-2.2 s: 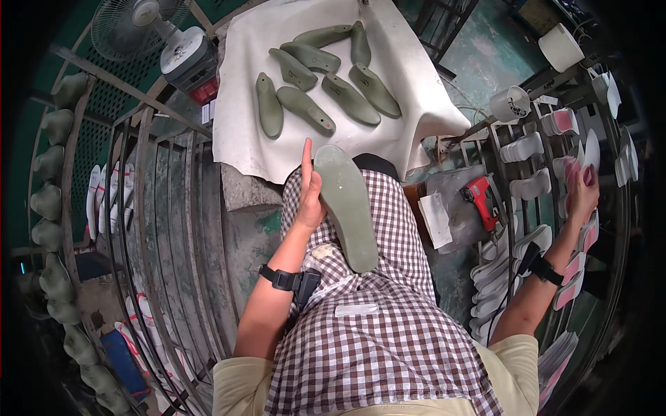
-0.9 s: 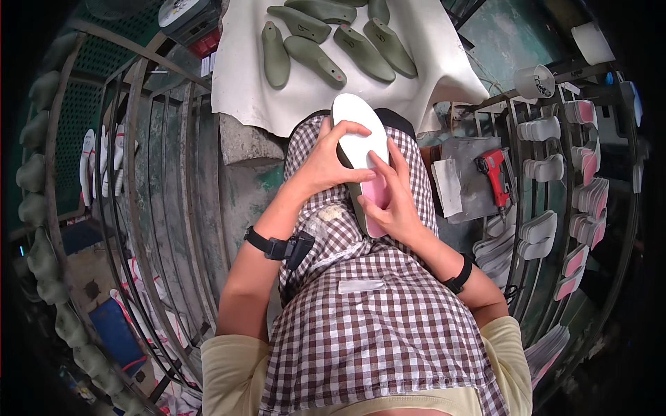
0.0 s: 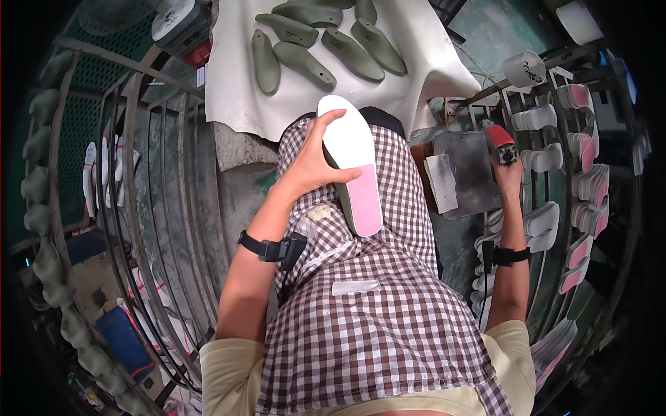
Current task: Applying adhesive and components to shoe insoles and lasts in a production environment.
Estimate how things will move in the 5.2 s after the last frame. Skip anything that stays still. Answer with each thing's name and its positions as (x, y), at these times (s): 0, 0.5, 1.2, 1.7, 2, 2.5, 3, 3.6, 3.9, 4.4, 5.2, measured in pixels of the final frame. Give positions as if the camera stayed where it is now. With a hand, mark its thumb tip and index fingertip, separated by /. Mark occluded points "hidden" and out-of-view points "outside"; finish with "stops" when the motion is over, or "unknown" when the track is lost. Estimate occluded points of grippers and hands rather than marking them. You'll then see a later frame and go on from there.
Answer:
green shoe last: (340, 185) (344, 193) (339, 167) (223, 142) (137, 229) (159, 338) hidden hidden hidden hidden hidden
green shoe last: (352, 55) (352, 55) (352, 55) (352, 55) (352, 55) (352, 55) (352, 55) (352, 55) (354, 58) (366, 62) (341, 158)
white and pink insole: (354, 164) (356, 168) (346, 160) (195, 155) hidden hidden hidden hidden hidden hidden hidden
red pneumatic staple gun: (501, 144) (402, 150) (497, 159) (492, 166) stops
left hand: (356, 175)/(340, 112) (357, 178)/(344, 116) (338, 133)/(324, 105) (185, 161)/(179, 149) (146, 228)/(138, 244) (175, 341)/(160, 345) unknown
right hand: (491, 156)/(500, 146) (407, 170)/(402, 146) (499, 174)/(509, 157) (261, 156)/(244, 133) (202, 231)/(155, 208) (261, 135)/(245, 123) (251, 123)/(236, 116) (364, 70)/(368, 60) (360, 82)/(377, 60) (404, 81)/(382, 81) (565, 81)/(574, 92)

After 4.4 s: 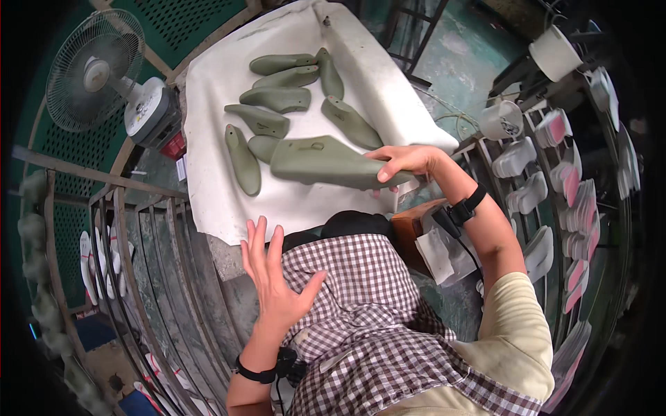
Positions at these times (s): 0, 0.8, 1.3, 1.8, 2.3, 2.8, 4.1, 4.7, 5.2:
green shoe last: (333, 163) (332, 269) (338, 271) (328, 292) (329, 295) (330, 291) (333, 283) (335, 285) (351, 277)
white and pink insole: hidden (549, 117) (546, 112) (339, 277) (338, 272) (334, 276) (337, 274) (341, 278) (332, 277)
red pneumatic staple gun: (473, 217) (473, 217) (473, 217) (473, 217) (473, 217) (473, 217) (426, 248) (401, 296) (462, 201)
left hand: (321, 273)/(277, 227) (328, 268)/(287, 222) (330, 264)/(294, 217) (322, 265)/(289, 223) (335, 271)/(334, 249) (340, 277)/(329, 247) (342, 277)/(324, 227) (346, 282)/(326, 232) (328, 264)/(308, 229)
right hand: (375, 182)/(353, 177) (528, 99)/(538, 104) (552, 96)/(553, 99) (353, 324)/(343, 295) (346, 318)/(339, 291) (423, 257)/(434, 225) (422, 263)/(423, 247) (411, 303)/(398, 290) (465, 222)/(467, 204)

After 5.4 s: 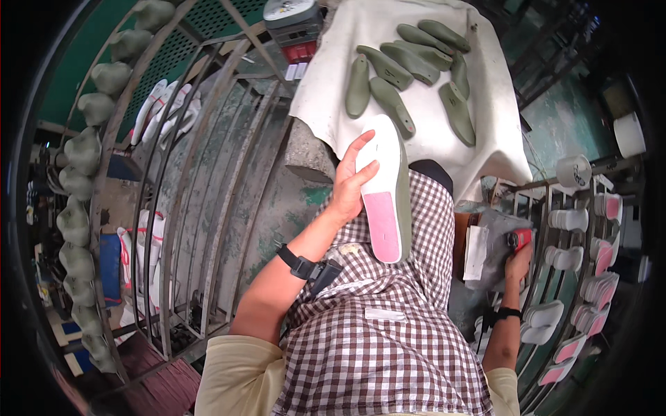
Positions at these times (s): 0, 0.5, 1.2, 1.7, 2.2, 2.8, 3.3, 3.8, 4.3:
green shoe last: (402, 198) (254, 131) hidden hidden hidden hidden hidden hidden hidden
green shoe last: (458, 113) (458, 113) (458, 113) (458, 113) (447, 110) (428, 207) (399, 209) (400, 207) (407, 210)
white and pink insole: (380, 189) (190, 135) hidden hidden hidden hidden hidden hidden hidden
left hand: (369, 168)/(363, 137) (237, 222)/(165, 166) unknown
right hand: (509, 253)/(523, 233) (323, 210)/(317, 144) (322, 164)/(290, 131) (433, 117)/(443, 110) (438, 130)/(461, 118) (453, 162)/(427, 185) (596, 240)/(595, 238) (600, 237)/(612, 239) (601, 187)/(607, 199)

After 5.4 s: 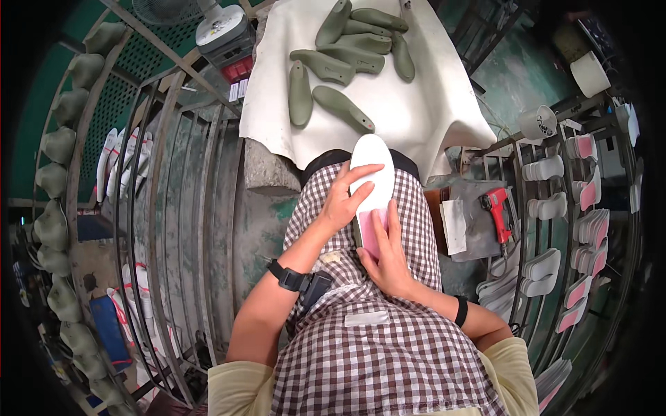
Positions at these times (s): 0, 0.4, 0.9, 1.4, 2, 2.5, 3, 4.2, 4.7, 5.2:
green shoe last: (357, 213) (359, 204) (362, 215) (365, 207) (365, 213) (361, 205) (299, 154) hidden hidden hidden
white and pink insole: (373, 200) (375, 199) (372, 203) (372, 202) (374, 209) (360, 202) (278, 178) hidden hidden hidden
red pneumatic staple gun: (497, 210) (497, 210) (496, 203) (503, 193) (422, 208) (474, 203) (499, 207) stops
left hand: (371, 182)/(378, 164) (376, 207)/(383, 173) (370, 203)/(380, 167) (377, 210)/(375, 155) (378, 217)/(377, 161) (367, 193)/(362, 152) (237, 164)/(213, 128) unknown
right hand: (362, 250)/(374, 210) (361, 250)/(379, 209) (497, 216)/(512, 204) (494, 201)/(501, 193) (427, 223)/(422, 202) (471, 221)/(473, 203) (436, 176)/(425, 156) (326, 120)/(301, 88) (375, 86)/(373, 76) (373, 73)/(372, 54)

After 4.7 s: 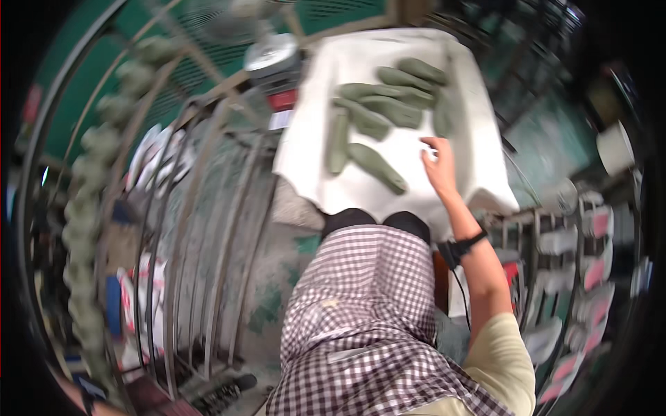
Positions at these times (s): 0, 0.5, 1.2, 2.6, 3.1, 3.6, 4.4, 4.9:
green shoe last: (393, 110) (403, 111) (411, 221) (374, 290) (374, 293) (378, 293) (381, 285) (381, 285)
red pneumatic staple gun: (510, 274) (510, 274) (510, 274) (510, 274) (510, 274) (510, 282) (432, 261) (413, 324)
left hand: (70, 209)/(50, 206) (117, 216)/(88, 210) (398, 186)/(389, 173) (395, 251)/(408, 234) (393, 279)/(412, 234) (390, 279)/(411, 232) (392, 278)/(411, 217) (395, 274)/(411, 213)
right hand: (423, 152)/(423, 141) (424, 130)/(426, 111) (404, 283)/(426, 237) unknown

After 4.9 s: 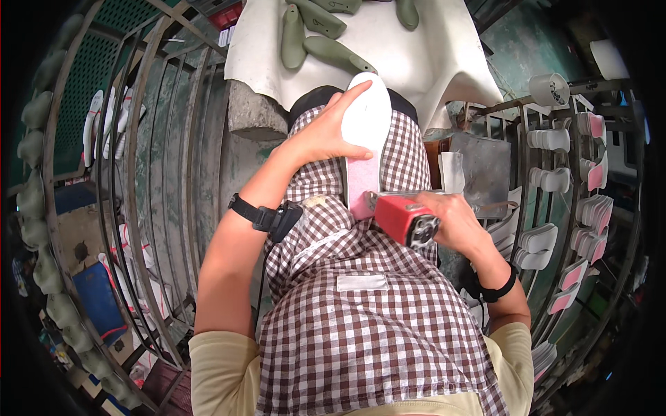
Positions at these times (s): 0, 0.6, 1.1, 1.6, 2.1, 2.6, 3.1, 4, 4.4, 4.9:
green shoe last: (352, 164) (297, 109) hidden hidden hidden hidden hidden hidden hidden hidden
green shoe last: (338, 56) (338, 56) (338, 56) (338, 56) (338, 56) (338, 56) (338, 56) (375, 49) (349, 159) (350, 161)
white and pink insole: (365, 148) (274, 131) hidden hidden hidden hidden hidden hidden hidden hidden
white and pink insole: hidden hidden hidden hidden hidden hidden (598, 127) (598, 127) (598, 127) (579, 116)
red pneumatic staple gun: (403, 218) (472, 137) hidden hidden hidden hidden (498, 169) stops
left hand: (366, 157)/(371, 84) (246, 112)/(208, 76) unknown
right hand: (423, 226)/(415, 208) (471, 136)/(488, 116) unknown

